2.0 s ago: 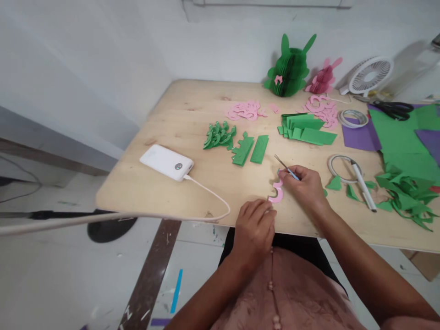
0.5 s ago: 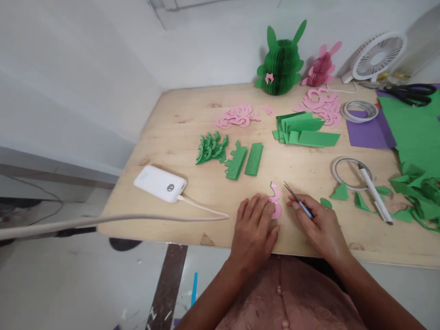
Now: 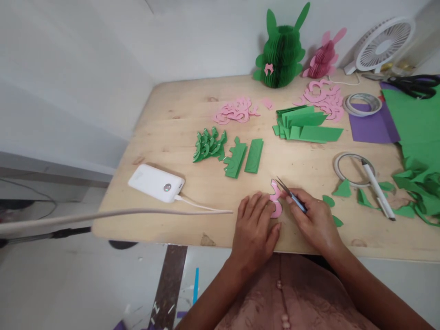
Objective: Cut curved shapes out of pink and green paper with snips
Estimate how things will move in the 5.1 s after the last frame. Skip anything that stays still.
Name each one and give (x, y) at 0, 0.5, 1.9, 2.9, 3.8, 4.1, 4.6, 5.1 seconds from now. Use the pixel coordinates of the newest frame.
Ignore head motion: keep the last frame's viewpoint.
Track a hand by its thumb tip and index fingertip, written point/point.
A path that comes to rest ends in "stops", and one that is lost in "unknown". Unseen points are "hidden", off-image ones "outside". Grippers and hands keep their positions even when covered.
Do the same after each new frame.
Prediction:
left hand: (277, 224)/(277, 208) (270, 223)/(276, 209) (275, 224)/(276, 208) (268, 203)/(269, 196) (268, 198)/(271, 198) (268, 199)/(271, 198) (273, 205)/(277, 193) (265, 201)/(270, 195)

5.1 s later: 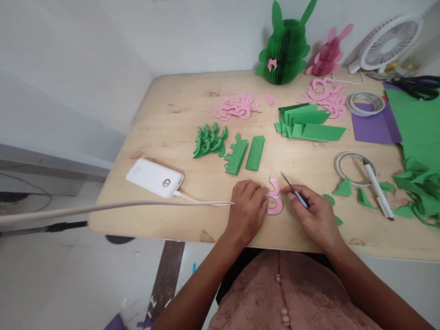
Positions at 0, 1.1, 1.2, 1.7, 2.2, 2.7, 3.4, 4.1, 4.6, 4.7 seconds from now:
blue-handled snips: (295, 191) (297, 190) (294, 189) (289, 187) (289, 186) (289, 187) (289, 186) (291, 186) (291, 200) (291, 201)
left hand: (265, 199)/(270, 193) (269, 196)/(270, 198) (268, 196)/(269, 198) (268, 196)/(270, 197) (270, 199)/(277, 194) (270, 199)/(275, 191) (268, 208)/(275, 200) (269, 217)/(277, 211) stops
right hand: (290, 195)/(283, 191) (290, 194)/(282, 190) (288, 193)/(280, 189) (285, 193)/(277, 189) (284, 191)/(278, 188) (284, 192)/(278, 188) (286, 192)/(278, 189) (286, 192)/(279, 189) (287, 205)/(280, 201) (287, 204)/(280, 201)

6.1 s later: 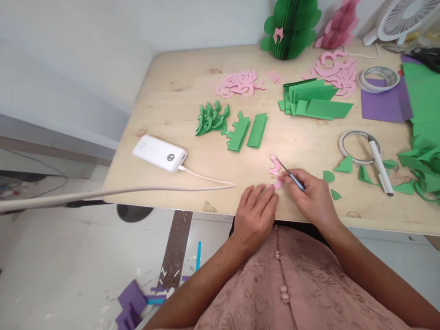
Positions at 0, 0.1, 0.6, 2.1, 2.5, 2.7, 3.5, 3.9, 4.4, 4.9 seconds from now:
blue-handled snips: (290, 174) (290, 174) (290, 174) (295, 179) (294, 179) (294, 180) (298, 177) (298, 176) (300, 179) (295, 179)
right hand: (287, 179)/(281, 177) (287, 179)/(280, 177) (286, 178)/(280, 177) (290, 184)/(281, 182) (289, 184)/(282, 184) (289, 184)/(282, 183) (293, 181)/(286, 179) (293, 181)/(286, 180) (295, 183)/(287, 180) (290, 183)/(284, 182)

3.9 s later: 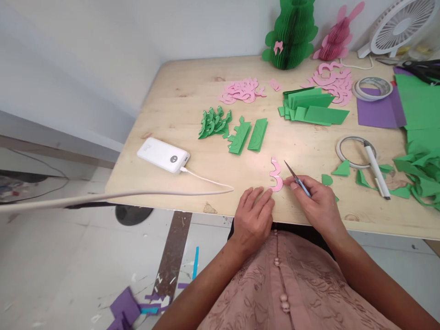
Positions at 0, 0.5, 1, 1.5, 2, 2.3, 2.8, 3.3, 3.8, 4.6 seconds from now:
left hand: (266, 211)/(277, 204) (266, 211)/(277, 204) (266, 211)/(277, 204) (265, 196)/(267, 188) (266, 189)/(268, 189) (267, 188)/(268, 190) (266, 189)/(267, 189) (268, 189)/(268, 188) (267, 187)/(268, 190) (265, 176)/(267, 175)

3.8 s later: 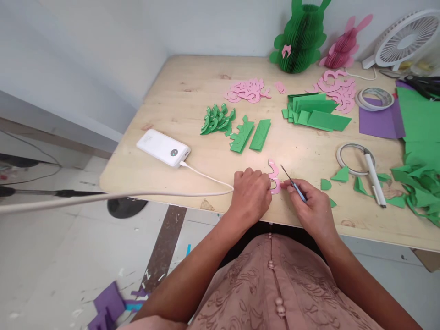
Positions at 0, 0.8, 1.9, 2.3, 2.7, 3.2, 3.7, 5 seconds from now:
blue-handled snips: (294, 183) (293, 183) (298, 171) (280, 150) (277, 148) (272, 152) (270, 156) (279, 153)
left hand: (266, 188)/(266, 191) (265, 177)/(266, 176) (269, 176)/(269, 177) (270, 176)/(269, 177) (269, 175)/(269, 177) (269, 176)/(269, 178) (269, 177)/(269, 177) (274, 185)/(277, 177)
right hand: (289, 188)/(283, 185) (289, 188)/(282, 186) (292, 176)/(286, 174) (277, 159)/(273, 160) (271, 159)/(270, 160) (272, 161)/(269, 165) (269, 164)/(269, 167) (275, 163)/(277, 168)

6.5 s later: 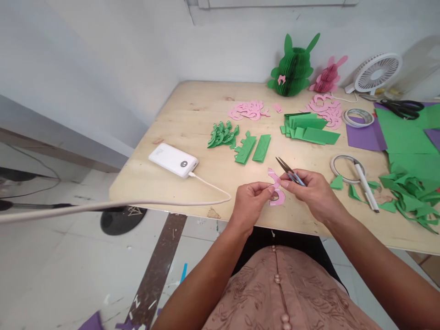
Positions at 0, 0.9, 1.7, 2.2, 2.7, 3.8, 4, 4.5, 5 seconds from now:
blue-handled snips: (291, 172) (290, 176) (290, 181) (287, 181) (286, 182) (286, 182) (285, 186) (281, 194) (291, 176)
wavy pink paper cutout: (276, 187) (280, 192) (273, 187) (274, 188) (272, 188) (269, 190) (273, 195) (273, 202) (266, 187)
left hand: (279, 188)/(279, 190) (282, 192)/(281, 195) (273, 187)/(273, 189) (273, 186)/(273, 189) (274, 186)/(273, 190) (265, 185)/(262, 178) (265, 190)/(265, 182) (273, 202)/(275, 207) (262, 189)/(262, 197)
right hand: (279, 182)/(279, 182) (277, 186)/(282, 187) (278, 188)/(280, 192) (276, 189)/(279, 193) (275, 190)/(279, 194) (278, 192)/(282, 198) (278, 197)/(282, 203) (277, 204)/(282, 212) (289, 181)/(284, 191)

